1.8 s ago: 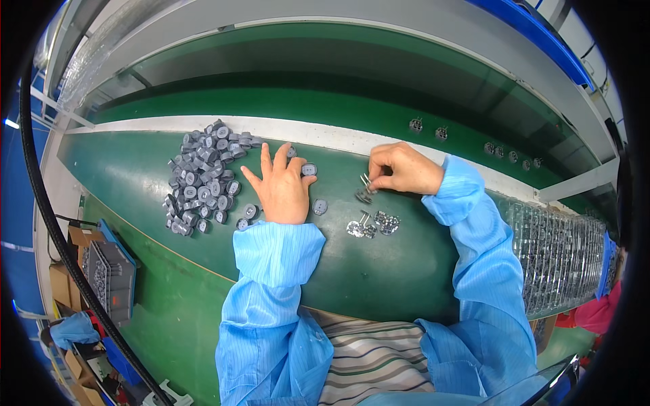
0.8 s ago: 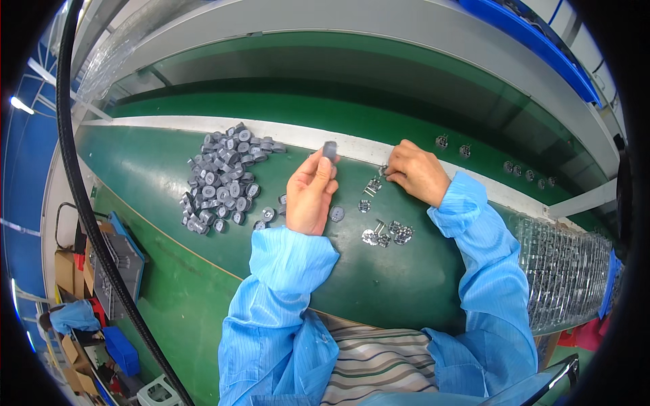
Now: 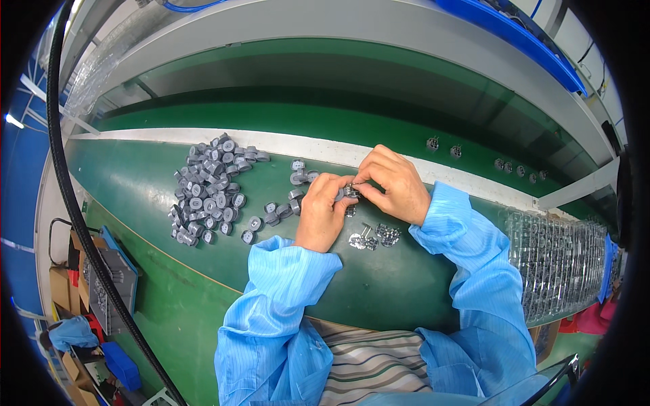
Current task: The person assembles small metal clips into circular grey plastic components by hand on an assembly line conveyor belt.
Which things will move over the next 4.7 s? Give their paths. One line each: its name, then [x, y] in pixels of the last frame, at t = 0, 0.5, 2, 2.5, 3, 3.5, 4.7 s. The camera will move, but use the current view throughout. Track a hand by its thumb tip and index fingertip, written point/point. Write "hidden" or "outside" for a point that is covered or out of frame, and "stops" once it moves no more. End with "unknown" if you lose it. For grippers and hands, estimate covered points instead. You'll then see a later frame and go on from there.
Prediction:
round grey plastic component: [343, 192] [349, 194] [349, 187] [351, 188] [403, 140] [444, 151] [444, 151]
round grey plastic component: hidden hidden hidden hidden hidden [326, 168] [327, 186]
left hand: [352, 198]/[351, 178] [356, 197]/[355, 184] [351, 191]/[354, 172] [354, 193]/[349, 177] [320, 183]/[301, 156] [318, 179]/[314, 160] [348, 183]/[339, 178]
right hand: [362, 187]/[365, 181] [360, 186]/[355, 178] [357, 185]/[364, 179] [356, 185]/[364, 180] [408, 137]/[406, 129] [356, 203]/[351, 196] [358, 190]/[356, 187]

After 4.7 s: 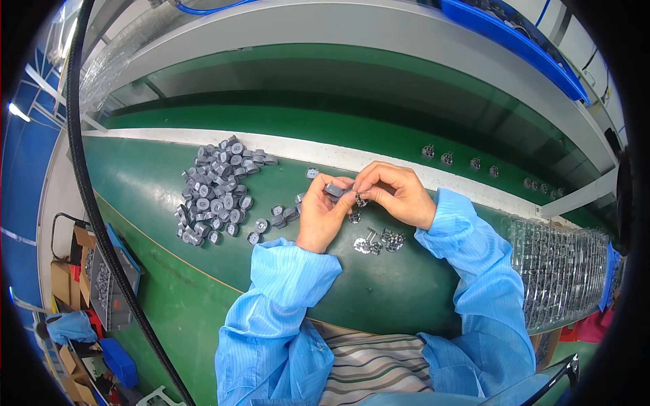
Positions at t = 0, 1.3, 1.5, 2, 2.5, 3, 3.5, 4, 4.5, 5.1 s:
round grey plastic component: [334, 191] [410, 151] [420, 152] stops
round grey plastic component: hidden [327, 185] [327, 182] [338, 189] [357, 191] [354, 190] [371, 191] [418, 199] [439, 176] [456, 155]
round grey plastic component: hidden hidden [313, 189] [320, 193] [326, 195] [333, 198] [324, 202] [330, 210] [334, 187] [337, 180]
small metal clip: [354, 216] [354, 216] [354, 216] [368, 197] [367, 195] [365, 192] [363, 191] hidden hidden hidden
left hand: [354, 188]/[346, 183] [320, 174]/[325, 177] [329, 178]/[333, 173] [332, 174]/[347, 175] [345, 185]/[360, 180] [360, 202]/[354, 181] [346, 204]/[337, 186] [337, 196]/[332, 190] [324, 184]/[323, 170] [320, 176]/[321, 161]
right hand: [365, 195]/[363, 192] [413, 145]/[414, 141] [368, 196]/[372, 187] [372, 191]/[377, 188] [366, 189]/[371, 183] [368, 185]/[374, 182] [355, 193]/[361, 186] [346, 188]/[343, 183] [393, 145]/[397, 139] [347, 209]/[344, 205]

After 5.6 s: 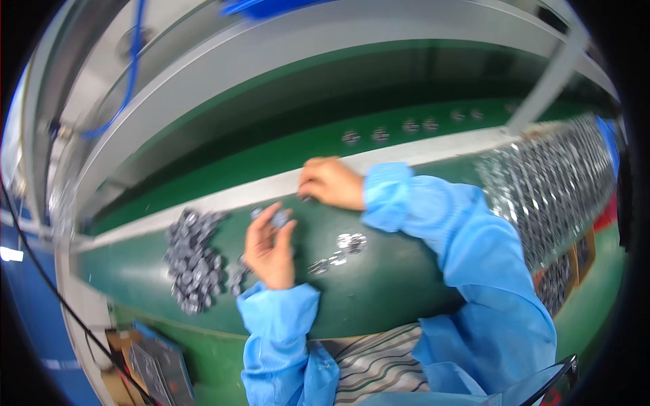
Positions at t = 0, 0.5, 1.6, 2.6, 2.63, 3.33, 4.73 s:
round grey plastic component: [279, 218] [278, 228] hidden [348, 148] stops
round grey plastic component: hidden hidden hidden hidden hidden [239, 234] [273, 218]
small metal clip: [306, 197] [293, 222] hidden hidden hidden hidden hidden
small metal clip: hidden hidden hidden [304, 243] [305, 247] [308, 218] hidden
left hand: [290, 224]/[272, 207] [300, 227]/[280, 210] [279, 228]/[255, 213] [248, 222]/[239, 215] [250, 222]/[242, 214] [277, 221]/[262, 208] [292, 225]/[277, 212]
right hand: [302, 191]/[305, 188] [291, 217]/[294, 210] [330, 144]/[329, 139] [304, 243]/[301, 241] [306, 246]/[302, 245] [304, 214]/[300, 209] [302, 196]/[299, 191]

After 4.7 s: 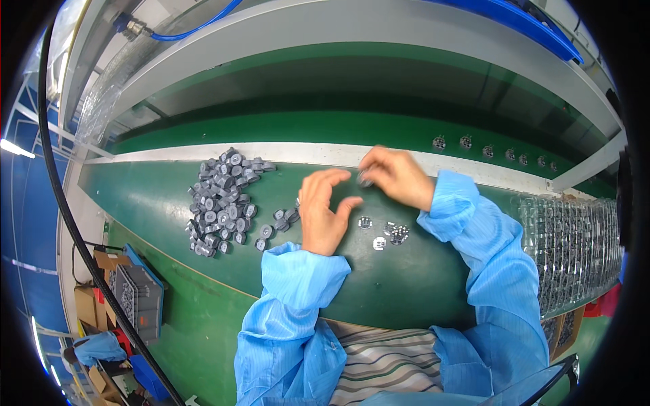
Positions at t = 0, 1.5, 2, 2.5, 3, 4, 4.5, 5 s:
round grey plastic component: [364, 179] [464, 145] stops
round grey plastic component: hidden [346, 192] [345, 192] [347, 195] [349, 195] [418, 163] [452, 146] [452, 146]
round grey plastic component: hidden [314, 155] [314, 155] [314, 155] [314, 155] [315, 155] [343, 169] [371, 192]
small metal clip: [365, 222] [358, 191] [360, 188] [355, 192] [355, 194] hidden hidden hidden
left hand: [351, 195]/[344, 178] [351, 199]/[351, 176] [354, 197]/[347, 177] [358, 201]/[344, 177] [358, 200]/[346, 176] [318, 161]/[315, 151] [340, 166]/[340, 156] [371, 189]/[379, 181]
right hand: [369, 172]/[367, 166] [357, 185]/[358, 185] [359, 183]/[363, 182] [358, 191]/[365, 184] [358, 189]/[366, 184] [405, 147]/[403, 138] [400, 179]/[397, 173] [400, 229]/[400, 219]

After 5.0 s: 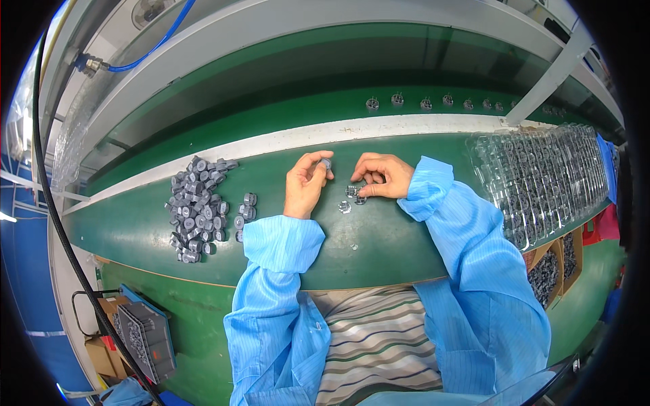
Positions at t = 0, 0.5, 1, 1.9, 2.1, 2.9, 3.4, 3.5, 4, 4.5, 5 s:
round grey plastic component: [325, 164] [308, 159] [302, 158] [290, 151] [333, 104] [336, 92] stops
round grey plastic component: hidden hidden hidden hidden hidden [293, 163] [297, 167] [295, 167] [305, 169] stops
small metal clip: [356, 192] [341, 182] [336, 172] [319, 160] hidden hidden hidden hidden hidden hidden hidden
small metal clip: hidden hidden hidden [332, 174] [332, 174] [322, 164] [325, 168] [324, 168] [309, 168] stops
left hand: [326, 163]/[331, 154] [322, 162]/[315, 147] [315, 166]/[307, 151] [314, 167]/[306, 149] [282, 180]/[274, 161] [306, 166]/[295, 152] [307, 174]/[294, 154] [307, 174]/[294, 154] [317, 176]/[300, 153] stops
right hand: [361, 192]/[359, 183] [344, 176]/[340, 171] [333, 163]/[330, 155] [321, 155]/[317, 146] [351, 108]/[349, 103] [327, 163]/[337, 160] [329, 167]/[325, 166] [329, 169]/[326, 167] [314, 162]/[317, 157] stops

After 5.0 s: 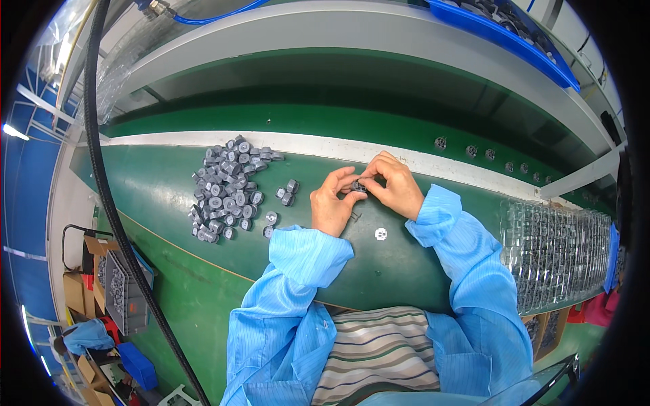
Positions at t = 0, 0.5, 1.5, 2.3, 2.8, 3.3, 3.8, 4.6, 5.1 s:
round grey plastic component: [357, 187] [380, 156] [448, 142] stops
round grey plastic component: hidden hidden [341, 200] [339, 191] [345, 187] [346, 190] [423, 134] [436, 138] [436, 138]
round grey plastic component: hidden hidden hidden hidden hidden hidden [323, 173] [336, 175] [350, 184]
small metal clip: hidden [391, 181] [371, 184] [352, 192] [358, 186] [357, 186] hidden hidden hidden
small metal clip: hidden hidden hidden hidden hidden [353, 215] [353, 215] [356, 193] [357, 184]
left hand: [361, 193]/[349, 168] [355, 191]/[342, 165] [338, 175]/[340, 170] [341, 195]/[337, 174] [350, 193]/[344, 172] [353, 192]/[350, 176] [329, 175]/[326, 158] [341, 182]/[334, 162] [360, 192]/[352, 174]
right hand: [364, 184]/[370, 180] [386, 160]/[383, 150] [376, 180]/[376, 178] [351, 188]/[352, 183] [358, 184]/[361, 180] [360, 183]/[362, 178] [428, 131]/[428, 125] [359, 196]/[362, 191] [359, 180]/[363, 178]

